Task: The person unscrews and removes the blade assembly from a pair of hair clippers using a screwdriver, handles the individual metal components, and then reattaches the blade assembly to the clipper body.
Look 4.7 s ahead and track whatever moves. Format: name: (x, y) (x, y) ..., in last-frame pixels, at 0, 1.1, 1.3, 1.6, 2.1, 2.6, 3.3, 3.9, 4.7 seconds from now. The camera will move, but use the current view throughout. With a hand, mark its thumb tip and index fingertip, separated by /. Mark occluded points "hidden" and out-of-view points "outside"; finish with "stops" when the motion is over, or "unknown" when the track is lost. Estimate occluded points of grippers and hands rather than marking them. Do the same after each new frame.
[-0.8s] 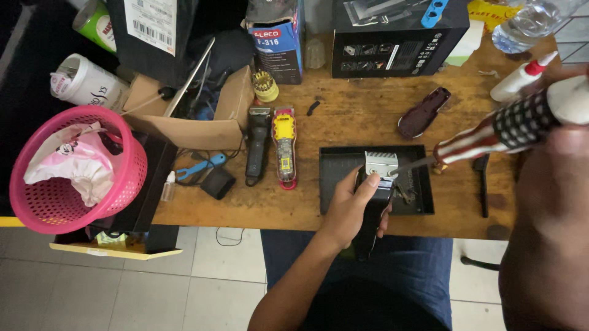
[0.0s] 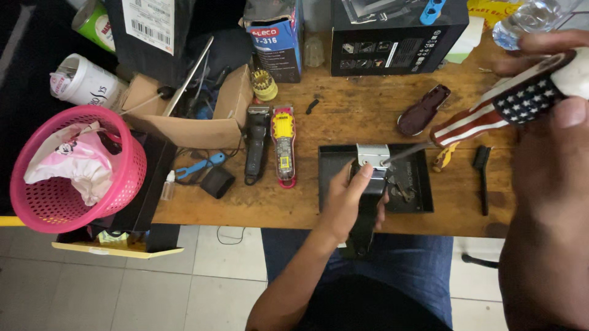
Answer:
black hair clipper with silver blade: (370, 196) (354, 166) (352, 163) (352, 164) (353, 164) (353, 165) (359, 179) (364, 182) (369, 183)
American flag pattern screwdriver: (483, 112) (490, 126) (483, 126) (479, 129) (479, 131) (492, 135) (501, 134) (489, 136) (486, 125)
left hand: (369, 166)/(381, 173) (375, 150)/(370, 148) (375, 151)/(367, 149) (375, 153)/(367, 151) (377, 157)/(367, 156) (377, 157)/(368, 158) (382, 171)/(382, 170) (389, 170)/(386, 178) (394, 170)/(390, 177)
right hand: (565, 111)/(544, 75) (534, 128)/(547, 95) (537, 126)/(547, 100) (524, 131)/(538, 107) (519, 137)/(538, 108) (530, 134)/(536, 115) (571, 129)/(551, 108) (525, 139)/(515, 108) (521, 136)/(543, 87)

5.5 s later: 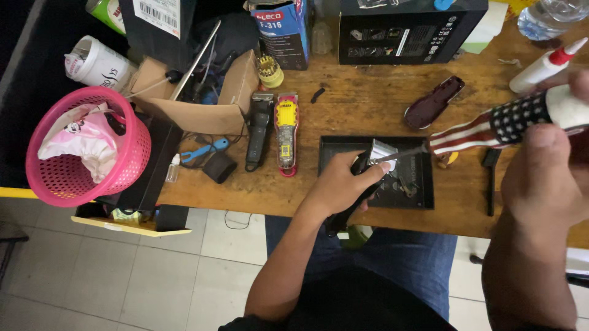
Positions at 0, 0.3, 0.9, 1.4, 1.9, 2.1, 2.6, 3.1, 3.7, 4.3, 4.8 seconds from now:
black hair clipper with silver blade: (364, 177) (360, 176) (359, 167) (356, 164) (357, 160) (354, 161) (359, 160) (356, 159) (355, 161) (345, 161) (344, 182)
American flag pattern screwdriver: (483, 130) (477, 136) (481, 139) (484, 139) (490, 144) (489, 138) (492, 145) (488, 137) (485, 138) (497, 144) (538, 166)
left hand: (389, 166)/(381, 178) (384, 165)/(383, 171) (384, 163)/(380, 169) (380, 162)/(376, 167) (381, 160)/(373, 168) (380, 160)/(373, 159) (382, 163)/(367, 161) (379, 159)/(364, 158) (376, 161)/(362, 159) (369, 158)/(356, 157) (354, 171)/(363, 165)
right hand: (548, 139)/(547, 83) (529, 142)/(553, 105) (539, 159)/(554, 97) (578, 150)/(562, 96) (572, 150)/(565, 113) (571, 147)/(567, 110) (554, 141)/(557, 118) (557, 145)/(551, 121) (540, 138)/(548, 112) (545, 148)/(557, 121) (551, 184)/(572, 176)

